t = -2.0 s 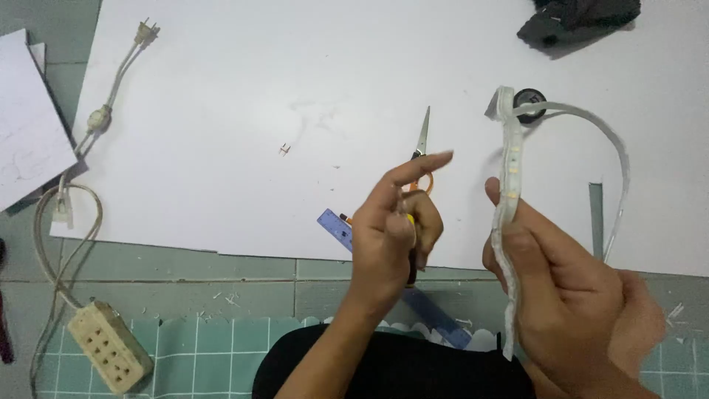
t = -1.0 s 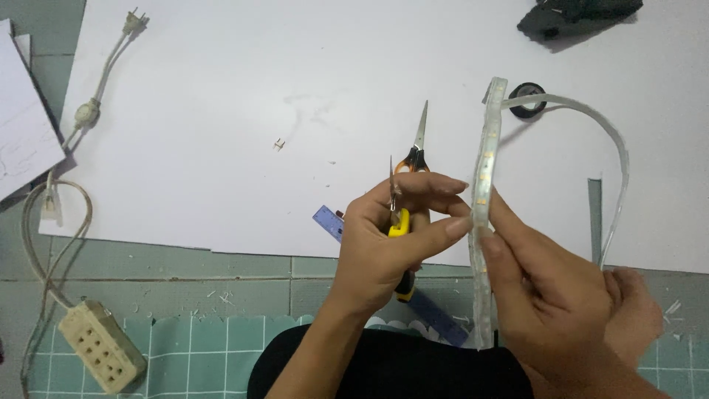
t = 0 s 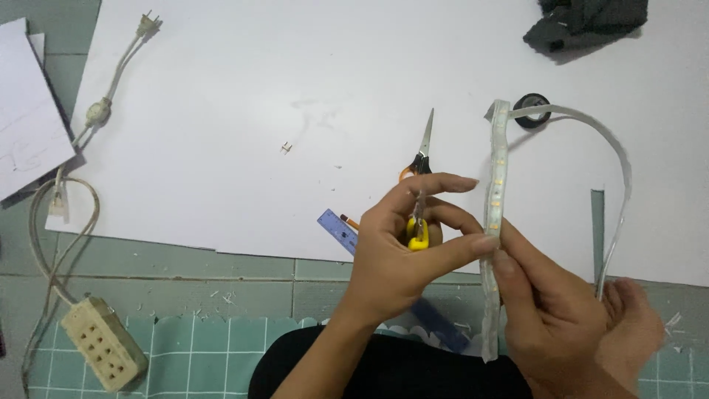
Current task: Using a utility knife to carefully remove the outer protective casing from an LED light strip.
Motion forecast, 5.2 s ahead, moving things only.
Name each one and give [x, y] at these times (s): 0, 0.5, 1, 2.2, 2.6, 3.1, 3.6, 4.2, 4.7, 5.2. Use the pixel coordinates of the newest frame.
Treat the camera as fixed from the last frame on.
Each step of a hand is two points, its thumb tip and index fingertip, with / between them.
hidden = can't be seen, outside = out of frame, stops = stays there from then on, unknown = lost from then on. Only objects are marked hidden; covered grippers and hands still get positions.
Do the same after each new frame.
translucent white LED light strip: [497, 172] [502, 176] [514, 169] [497, 163] [492, 162] [483, 162] [443, 165] [392, 150] [370, 158] [350, 154]
yellow and black utility knife: [418, 235] [412, 234] [411, 238] [413, 231] [413, 230] [403, 227] [371, 234] [315, 272] [287, 277] hidden
left hand: [484, 245]/[469, 185] [479, 248]/[467, 178] [478, 247]/[465, 181] [472, 233]/[451, 178] [468, 233]/[450, 183] [459, 231]/[442, 181] [413, 236]/[398, 197] [319, 269]/[284, 240] [293, 276]/[278, 261] [316, 281]/[308, 271]
right hand: [505, 263]/[509, 226] [509, 265]/[517, 236] [513, 260]/[524, 229] [495, 254]/[496, 209] [490, 254]/[493, 210] [483, 251]/[486, 210] [445, 243]/[434, 217] [357, 243]/[360, 224] [327, 260]/[326, 239] [328, 262]/[319, 241]

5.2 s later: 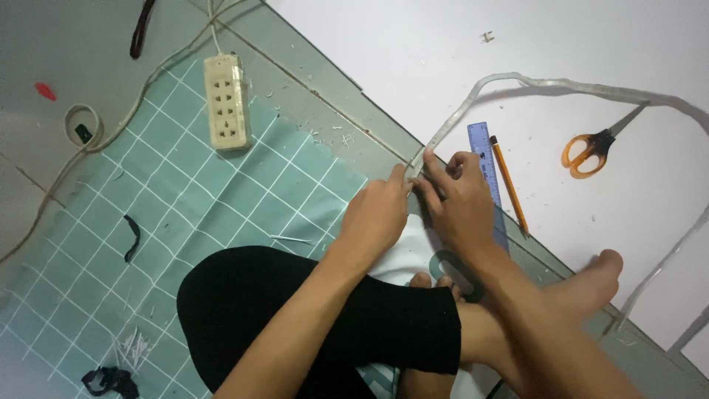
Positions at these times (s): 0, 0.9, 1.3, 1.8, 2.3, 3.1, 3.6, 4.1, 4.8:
translucent white LED light strip: [526, 81] [510, 80] stops
right hand: [421, 180]/[424, 155] [415, 182]/[415, 155] [413, 182]/[413, 157] stops

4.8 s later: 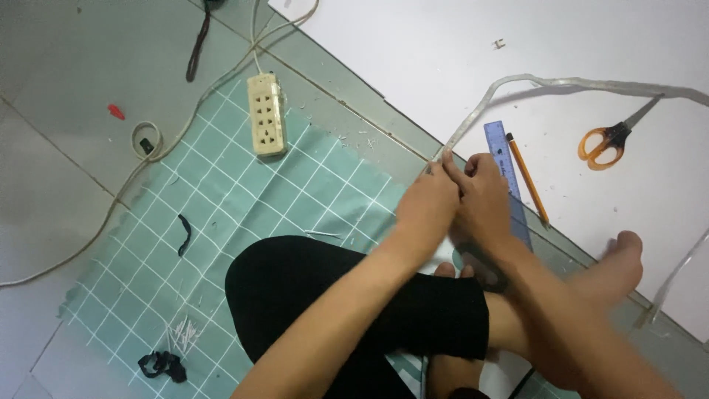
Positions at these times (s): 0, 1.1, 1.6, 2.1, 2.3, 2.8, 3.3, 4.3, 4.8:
translucent white LED light strip: [541, 81] [548, 82] [546, 79] [580, 96] [609, 126] [552, 160] [546, 155] [538, 158] [529, 158]
yellow and black utility knife: hidden [435, 175] [413, 155] [442, 144] [469, 110] [477, 87] [473, 73] [499, 104] [499, 115]
left hand: [445, 187]/[438, 170] [436, 186]/[430, 180] [424, 168]/[419, 149] [471, 165]/[464, 132] [490, 145]/[497, 96] [511, 140]/[522, 82] [517, 130]/[523, 77] [521, 144]/[538, 81] [507, 143]/[528, 90]
right hand: [442, 172]/[441, 158] [448, 178]/[448, 156] [449, 179]/[459, 149] [504, 145]/[495, 133] [554, 158]/[522, 171] [594, 176]/[538, 180] [574, 196]/[533, 181] [553, 201]/[533, 201] [550, 194]/[538, 201]

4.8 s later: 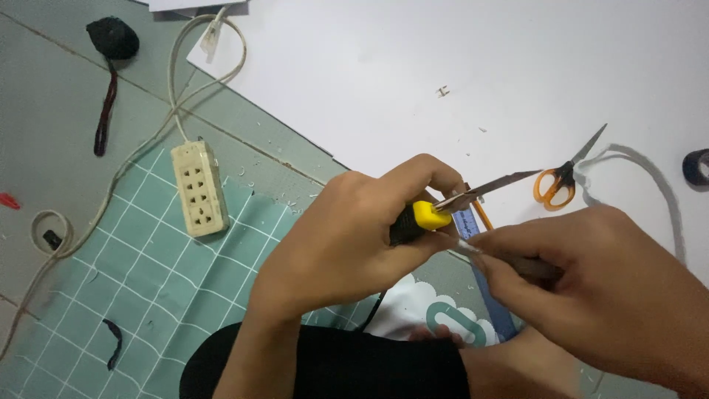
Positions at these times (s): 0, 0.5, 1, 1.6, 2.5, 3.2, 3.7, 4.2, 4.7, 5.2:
translucent white LED light strip: [468, 248] [470, 238] [485, 234] [484, 222] [488, 172] [486, 204] [493, 185] [495, 183] [498, 190] [509, 194]
yellow and black utility knife: [429, 217] [449, 221] [472, 219] [474, 208] [372, 170] [420, 192] [421, 158] [437, 221] [432, 232] [450, 239]
left hand: [442, 245]/[455, 194] [442, 242]/[465, 196] [466, 242]/[486, 184] [479, 218]/[482, 156] [431, 163]/[416, 114] [467, 178]/[469, 103] [421, 164]/[449, 82] [491, 240]/[492, 105] [513, 245]/[499, 111] [521, 235]/[507, 120]
right hand: [494, 277]/[484, 280] [493, 269]/[482, 261] [496, 259]/[488, 248] [493, 241]/[486, 225] [541, 226]/[535, 211] [503, 264]/[465, 272] [508, 209]/[459, 200] [535, 216]/[488, 248] [537, 266]/[487, 242] [539, 262]/[494, 261]

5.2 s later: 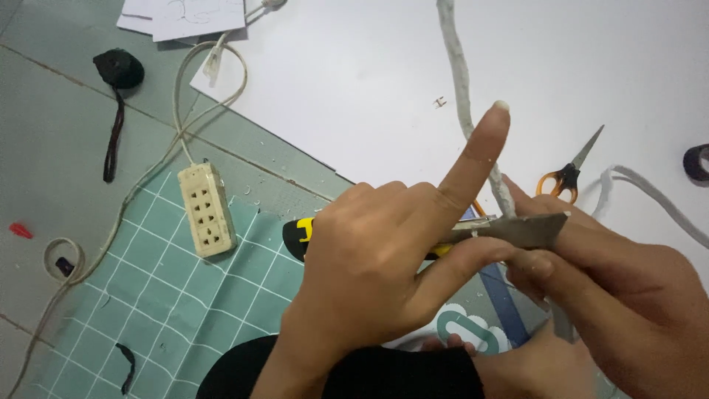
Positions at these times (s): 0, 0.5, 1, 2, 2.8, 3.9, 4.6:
translucent white LED light strip: [502, 196] [514, 201] [513, 199] [528, 203] [534, 207] [510, 176] [507, 173]
yellow and black utility knife: [443, 244] [441, 250] [448, 248] [462, 249] [465, 259] [441, 233] [445, 227]
left hand: [511, 237]/[489, 127] [516, 258]/[512, 148] [521, 245]/[496, 128] [529, 242]/[516, 141] [540, 260]/[520, 145] [515, 235]/[503, 128] [515, 223]/[505, 132]
right hand: [534, 261]/[491, 262] [535, 276]/[500, 274] [539, 259]/[504, 254] [562, 254]/[554, 303] [563, 264]/[527, 265] [535, 227]/[501, 194] [538, 228]/[522, 249]

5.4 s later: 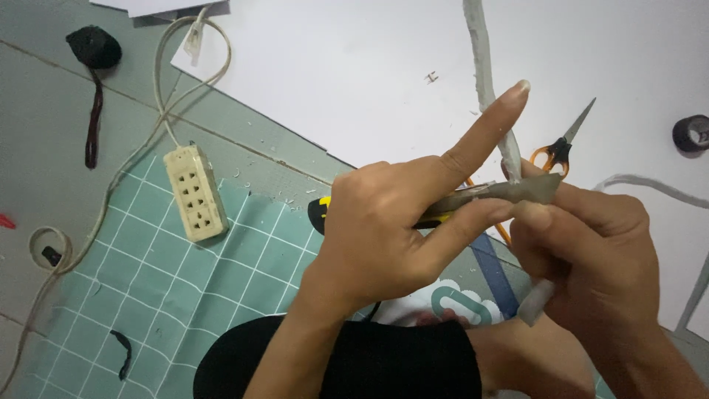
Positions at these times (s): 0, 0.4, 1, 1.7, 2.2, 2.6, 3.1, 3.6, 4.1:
translucent white LED light strip: [510, 155] [511, 160] [514, 170] [507, 162] [518, 166] [511, 157] [516, 152] stops
left hand: [514, 209]/[505, 108] [518, 202]/[511, 112] [513, 234]/[513, 121] [509, 215]/[506, 111] [512, 223]/[514, 115] [508, 210]/[463, 77] [513, 201]/[483, 92] [515, 193]/[487, 91] [516, 191]/[486, 89]
right hand: [533, 211]/[510, 218] [537, 205]/[515, 232] [524, 234]/[499, 180] [513, 223]/[505, 218] [523, 228]/[512, 209] [517, 219]/[502, 205] [530, 211]/[508, 210] [534, 199]/[510, 201] [535, 196]/[510, 178]

